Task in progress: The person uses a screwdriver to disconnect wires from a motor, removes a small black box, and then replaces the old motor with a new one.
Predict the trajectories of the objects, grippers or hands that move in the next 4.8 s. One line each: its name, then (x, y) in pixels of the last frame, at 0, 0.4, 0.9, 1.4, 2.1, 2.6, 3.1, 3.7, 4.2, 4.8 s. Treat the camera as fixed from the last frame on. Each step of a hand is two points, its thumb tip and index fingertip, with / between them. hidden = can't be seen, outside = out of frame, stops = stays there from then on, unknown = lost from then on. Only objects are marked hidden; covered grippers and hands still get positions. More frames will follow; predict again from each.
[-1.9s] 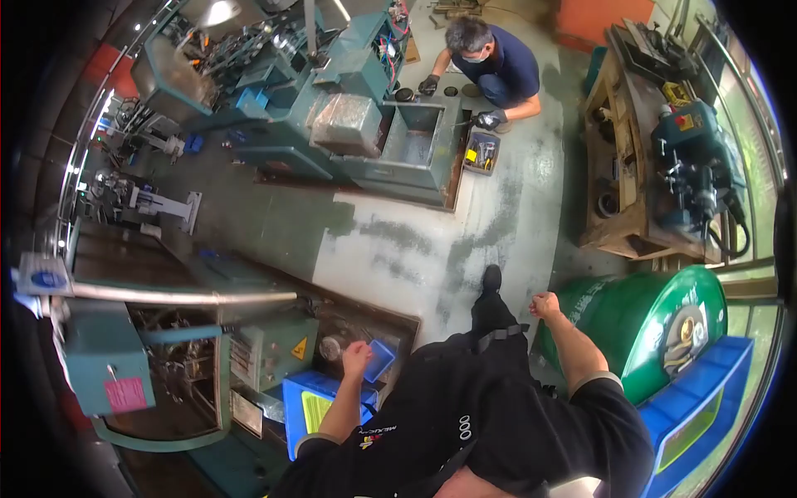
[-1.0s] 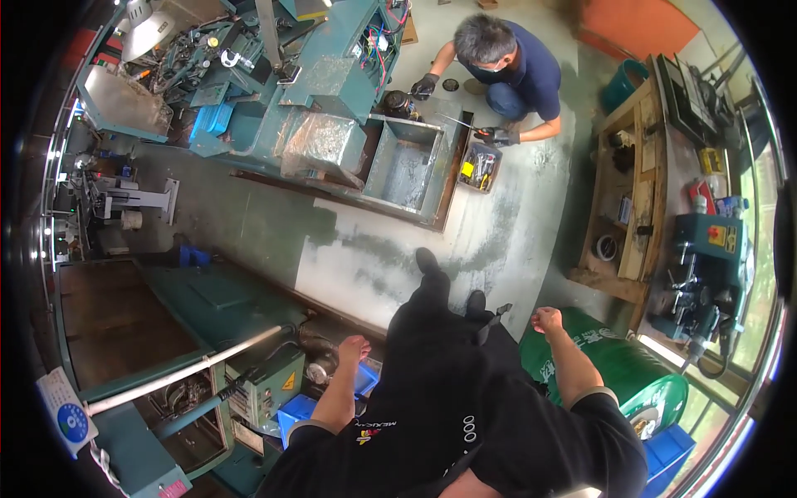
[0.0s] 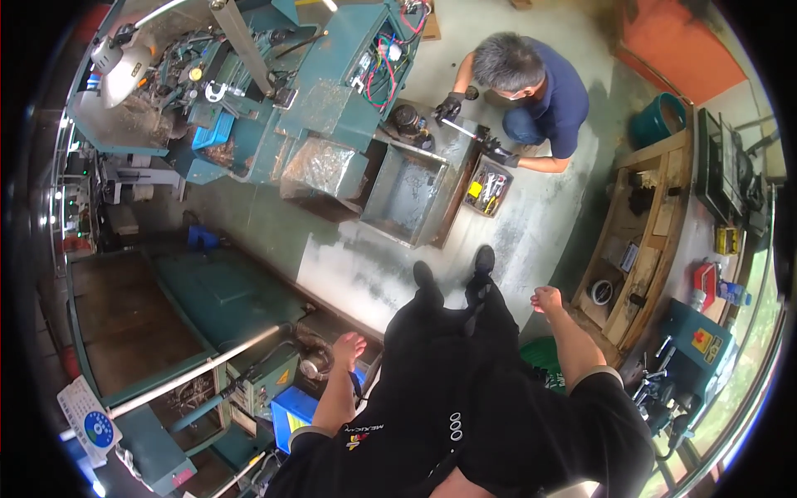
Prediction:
long screwdriver with orange and black handle: (471, 134) (470, 145) (460, 136) (468, 139) (461, 142) (463, 143) (465, 142) (466, 142) (482, 147) (498, 193)
left hand: (356, 334)/(357, 332) (361, 345)/(361, 343) (374, 361)/(373, 359) (378, 357)/(378, 356) (389, 343)/(389, 343) (397, 344)/(396, 346) (400, 347)/(400, 350) (403, 345)/(403, 347) stops
right hand: (536, 290)/(534, 291) (535, 292)/(533, 292) (536, 281)/(533, 282) (546, 289)/(543, 290) (530, 350)/(527, 352) (522, 356)/(519, 360) stops

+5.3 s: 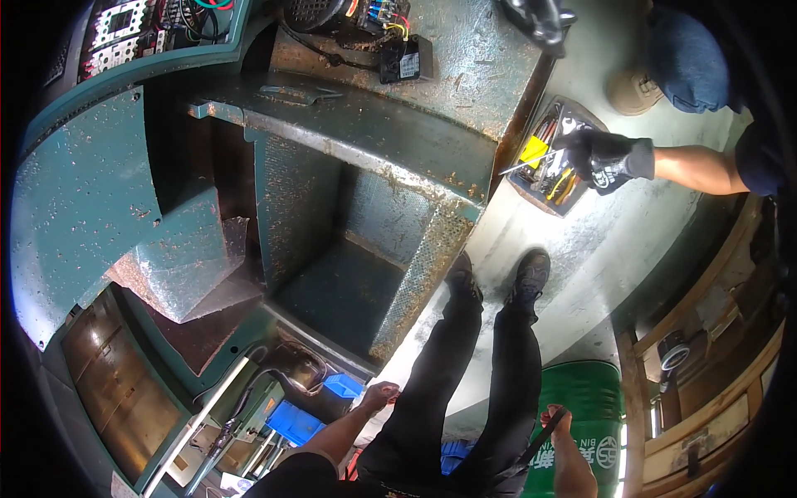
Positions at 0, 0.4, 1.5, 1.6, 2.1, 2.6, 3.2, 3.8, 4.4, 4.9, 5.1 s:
left hand: (398, 389)/(399, 389) (399, 388)/(399, 387) (401, 394)/(404, 393) (402, 395)/(405, 396) (342, 386)/(345, 381) (367, 386)/(371, 380) (473, 379)/(478, 364) (323, 353)/(309, 325) (293, 343)/(272, 314) (283, 368)/(265, 352) (288, 368)/(267, 349)
right hand: (556, 407)/(549, 408) (554, 405)/(548, 406) (553, 406)/(549, 405) (552, 406)/(548, 405) (550, 402)/(547, 401) (553, 388)/(548, 387) (528, 351)/(520, 323) (570, 294)/(565, 269) (538, 212)/(524, 195) (542, 186)/(531, 174) (533, 189)/(525, 179)

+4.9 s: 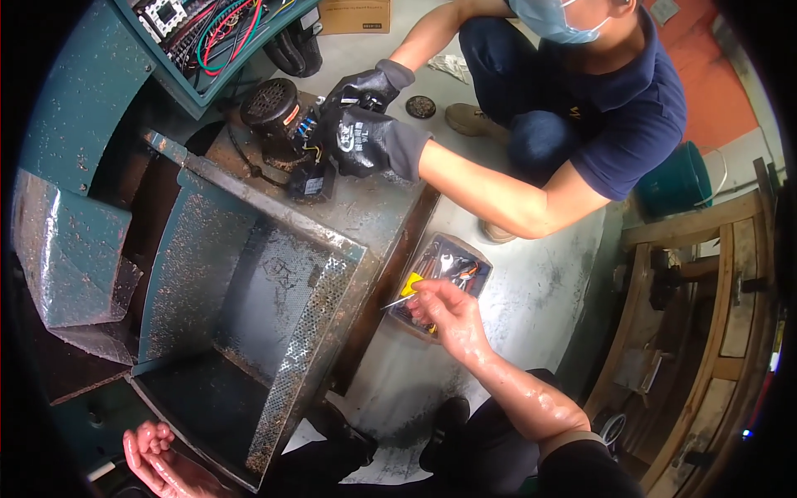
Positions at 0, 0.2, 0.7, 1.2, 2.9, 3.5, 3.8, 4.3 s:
left hand: (145, 450)/(127, 425) (151, 454)/(130, 424) (158, 454)/(137, 422) (177, 442)/(161, 409) (191, 432)/(182, 405) (188, 433)/(179, 406) stops
right hand: (425, 293)/(414, 287) (417, 300)/(409, 295) (410, 300)/(403, 295) (406, 306)/(397, 301) (395, 309)/(389, 304) (393, 313)/(387, 307) stops

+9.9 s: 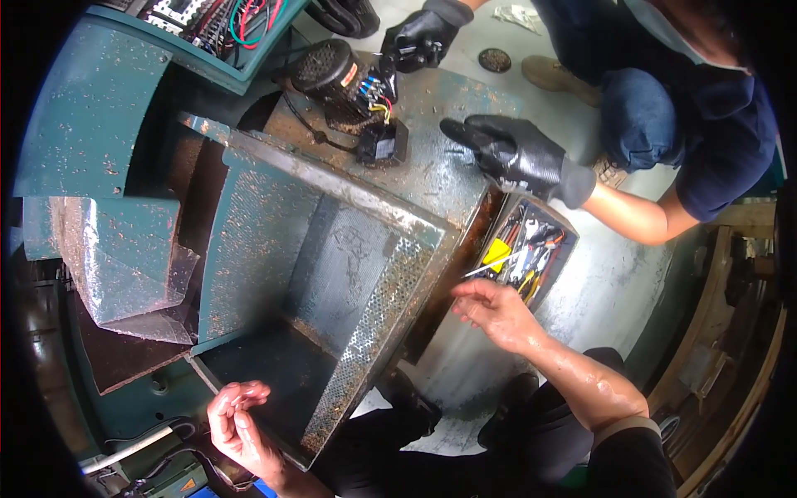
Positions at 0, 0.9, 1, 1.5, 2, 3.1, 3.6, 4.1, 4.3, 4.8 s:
small silver wrench: (405, 51) (429, 44) (452, 60) hidden hidden hidden (409, 80) (400, 80) (400, 80) hidden
right hand: (461, 304)/(456, 296) (478, 282)/(480, 240) (477, 286)/(478, 254) (478, 291)/(471, 276) (500, 257)/(501, 258) (476, 305)/(474, 293) (471, 303)/(472, 293) stops

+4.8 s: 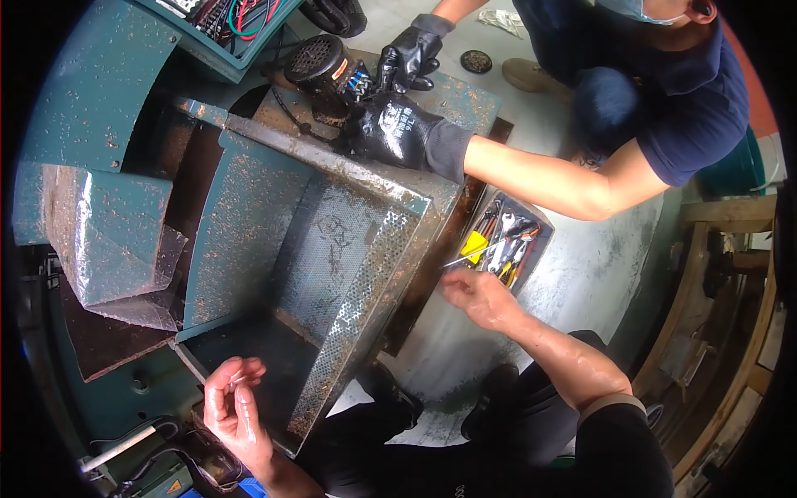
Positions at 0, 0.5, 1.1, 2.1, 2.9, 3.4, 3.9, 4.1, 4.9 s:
long screwdriver with orange and black handle: (493, 244) (493, 244) (493, 244) (493, 244) (516, 238) (483, 143) (455, 137) (454, 138) (457, 144)
right hand: (449, 291)/(449, 280) (447, 292)/(447, 281) (443, 293)/(443, 282) (442, 294)/(442, 283) (458, 263)/(457, 230) (455, 260)/(453, 239) (448, 273)/(443, 259) (446, 277)/(442, 264) (442, 283)/(438, 271)

